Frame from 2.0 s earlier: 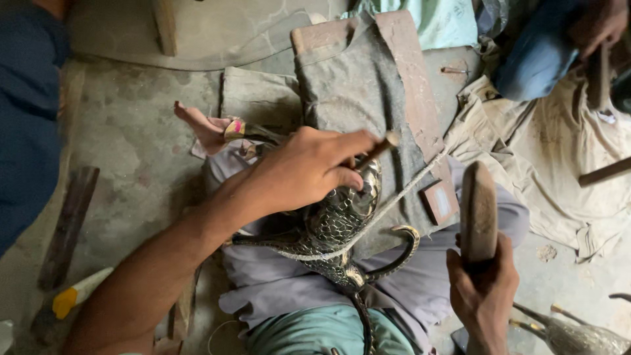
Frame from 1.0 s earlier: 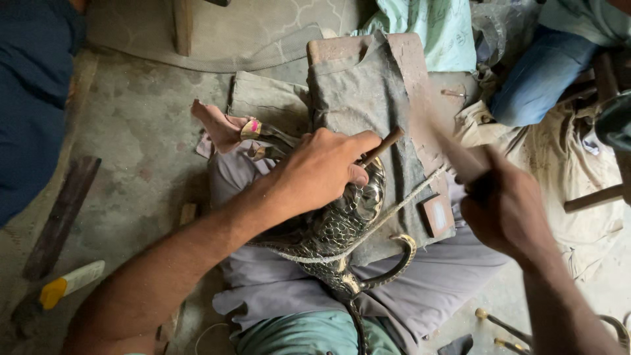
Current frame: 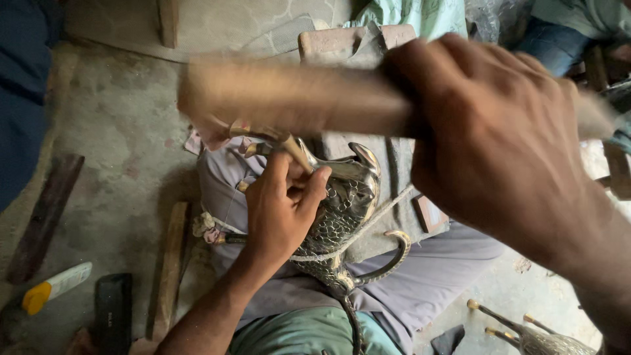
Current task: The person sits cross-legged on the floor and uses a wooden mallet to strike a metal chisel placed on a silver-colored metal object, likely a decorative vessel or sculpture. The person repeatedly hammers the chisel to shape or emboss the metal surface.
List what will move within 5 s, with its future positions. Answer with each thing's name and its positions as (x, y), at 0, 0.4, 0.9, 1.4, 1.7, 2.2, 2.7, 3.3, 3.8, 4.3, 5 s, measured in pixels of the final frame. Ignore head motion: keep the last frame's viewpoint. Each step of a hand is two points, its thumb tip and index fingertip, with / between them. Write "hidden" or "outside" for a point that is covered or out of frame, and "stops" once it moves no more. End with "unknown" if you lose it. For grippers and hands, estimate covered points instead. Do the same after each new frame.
wooden mallet stick: (385, 102) (423, 79) (430, 75) (525, 131) (480, 215) (474, 236) (520, 227) (529, 153) (463, 90) (404, 41) (506, 128)
small metal chisel: (299, 158) (312, 146) (329, 140) (372, 167) (395, 192) (385, 166) (393, 185) (385, 168) (315, 127) (318, 129) (373, 157)
left hand: (326, 169)/(306, 170) (340, 160)/(317, 161) (350, 167)/(333, 157) (368, 190)/(383, 159) (357, 183)/(394, 184) (386, 173)/(398, 164) (354, 169)/(405, 172) (361, 172)/(383, 163) (339, 151)/(321, 146) (341, 152)/(324, 147) (363, 186)/(367, 158)
right hand: (427, 108)/(403, 68) (473, 94)/(460, 56) (474, 104)/(463, 59) (506, 186)/(538, 144) (494, 236)/(509, 209) (455, 254)/(475, 241) (476, 233)/(511, 213) (481, 198)/(515, 177) (488, 116)/(491, 88) (452, 59)/(416, 31) (492, 175)/(513, 139)

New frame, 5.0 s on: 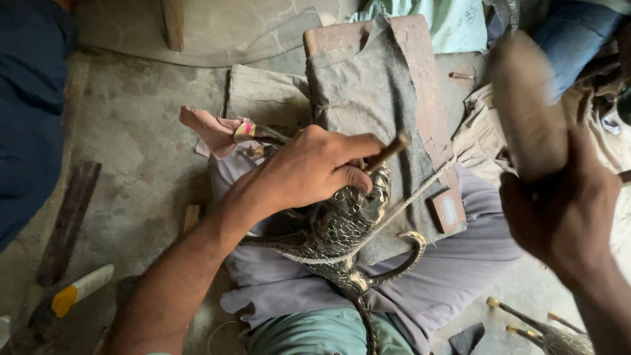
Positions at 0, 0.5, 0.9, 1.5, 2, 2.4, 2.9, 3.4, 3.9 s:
wooden mallet stick: (532, 118) (506, 171) (466, 122) (422, 34) (461, 76) (528, 137) (488, 206) (473, 127) (448, 88)
small metal chisel: (385, 155) (403, 166) (377, 134) (330, 130) (320, 143) (363, 139) (394, 186) (362, 133) (328, 127)
left hand: (375, 186)/(378, 156) (365, 169)/(406, 164) (371, 161)/(374, 135) (348, 156)/(331, 152) (343, 163)/(324, 162) (363, 172)/(370, 131) (365, 179)/(396, 176) (360, 167)/(351, 140) (345, 155)/(325, 141)
right hand: (516, 170)/(541, 129) (514, 179)/(535, 164) (493, 137)/(487, 112) (464, 75)/(451, 30) (454, 80)/(427, 63) (467, 200)/(508, 168) (481, 215)/(509, 199) (478, 162)/(479, 125) (459, 100)/(438, 85)

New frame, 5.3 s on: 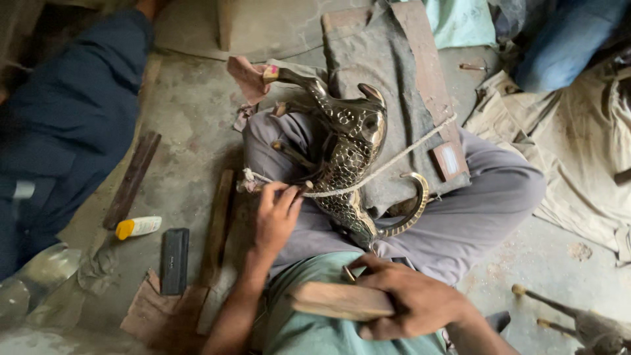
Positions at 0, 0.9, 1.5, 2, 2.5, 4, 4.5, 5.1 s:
wooden mallet stick: (355, 301) (434, 249) (485, 338) (538, 275) (587, 217) (490, 68) (504, 58) (540, 162)
small metal chisel: (304, 187) (263, 186) (256, 127) (317, 136) (434, 111) (412, 122) (416, 122) (473, 136)
engraved metal ibex figurine: (345, 168) (357, 161) (392, 203) (422, 215) (424, 220) stops
white rope: (361, 183) (356, 172) (370, 204) (429, 211) stops
left hand: (301, 193)/(296, 178) (263, 204)/(254, 209) (261, 140)/(254, 134) (336, 146)/(325, 140) (453, 131)/(436, 115) (436, 137)/(410, 137) (438, 138)/(416, 137) (471, 154)/(469, 135)
right hand: (369, 340)/(349, 297) (418, 288)/(415, 259) (481, 344)/(479, 295) outside/(493, 345) (563, 248)/(577, 222) (522, 66)/(505, 68) (536, 67)/(518, 47) (549, 180)/(552, 148)

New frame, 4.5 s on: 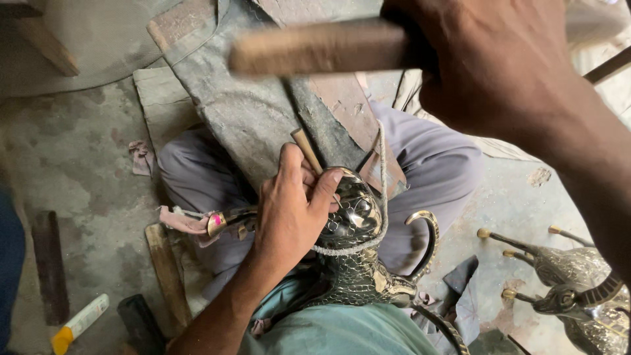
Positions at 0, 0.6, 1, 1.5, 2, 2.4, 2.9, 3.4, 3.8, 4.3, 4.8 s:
wooden mallet stick: (394, 43) (471, 151) (482, 231) (497, 191) (509, 103) (422, 88) (438, 131) (477, 140) (483, 230) (518, 197) (452, 151)
small metal chisel: (309, 154) (379, 163) (406, 214) (366, 163) (369, 153) (330, 160) (319, 177) (361, 166) (408, 214) (388, 198) (333, 172)
left hand: (340, 170)/(314, 172) (380, 190)/(374, 162) (373, 207)/(401, 205) (374, 192)/(358, 167) (374, 185)/(358, 159) (350, 183)/(330, 177) (346, 185)/(326, 179) (373, 192)/(356, 174) (377, 213)/(403, 205) (375, 214)/(387, 192) (352, 196)/(330, 191)
right hand: (440, 52)/(410, 24) (483, 172)/(483, 130) (464, 234)/(491, 216) (470, 224)/(489, 211) (484, 173)/(505, 128) (464, 107)/(442, 89) (485, 135)/(468, 100) (493, 150)/(482, 128) (473, 238)/(489, 221) (467, 227)/(487, 201) (476, 157)/(468, 138)

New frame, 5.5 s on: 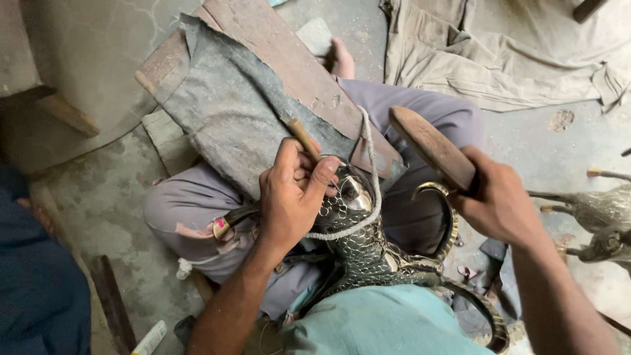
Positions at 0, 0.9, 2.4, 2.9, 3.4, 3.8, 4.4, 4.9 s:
wooden mallet stick: (444, 156) (458, 152) (447, 145) (443, 91) (459, 157) (508, 214) (476, 184) (428, 123)
small metal chisel: (307, 144) (304, 139) (280, 141) (318, 154) (359, 174) (384, 210) (374, 184) (343, 154)
left hand: (333, 158)/(319, 155) (328, 155)/(316, 152) (303, 165)/(291, 150) (333, 177)/(319, 148) (352, 199)/(356, 173) (348, 200)/(386, 201) (348, 195)/(372, 181) (340, 180)/(329, 162)
right hand: (452, 194)/(453, 159) (452, 189)/(455, 158) (442, 183)/(445, 156) (458, 117)/(466, 84) (464, 177)/(466, 153) (463, 200)/(482, 187) (450, 197)/(464, 177) (435, 158)/(431, 125)

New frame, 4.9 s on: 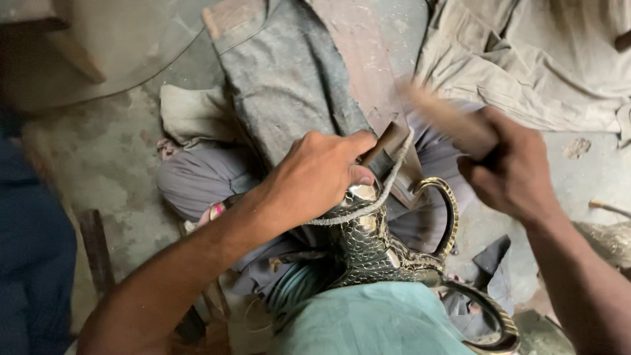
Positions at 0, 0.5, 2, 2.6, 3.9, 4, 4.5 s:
wooden mallet stick: (463, 128) (445, 90) (509, 112) (471, 149) (317, 122) (370, 118) (435, 74)
small metal chisel: (381, 147) (342, 131) (372, 137) (395, 153) (295, 193) (306, 198) (316, 162)
left hand: (372, 173)/(365, 153) (356, 159)/(332, 145) (382, 172)/(363, 143) (384, 176)/(381, 154) (325, 186)/(307, 194) (327, 187)/(310, 190) (338, 172)/(317, 171)
right hand: (463, 165)/(466, 131) (463, 112)/(448, 85) (519, 147)/(530, 122) (484, 173)/(488, 145) (382, 95)/(345, 74) (362, 104)/(348, 94) (505, 58)/(464, 46)

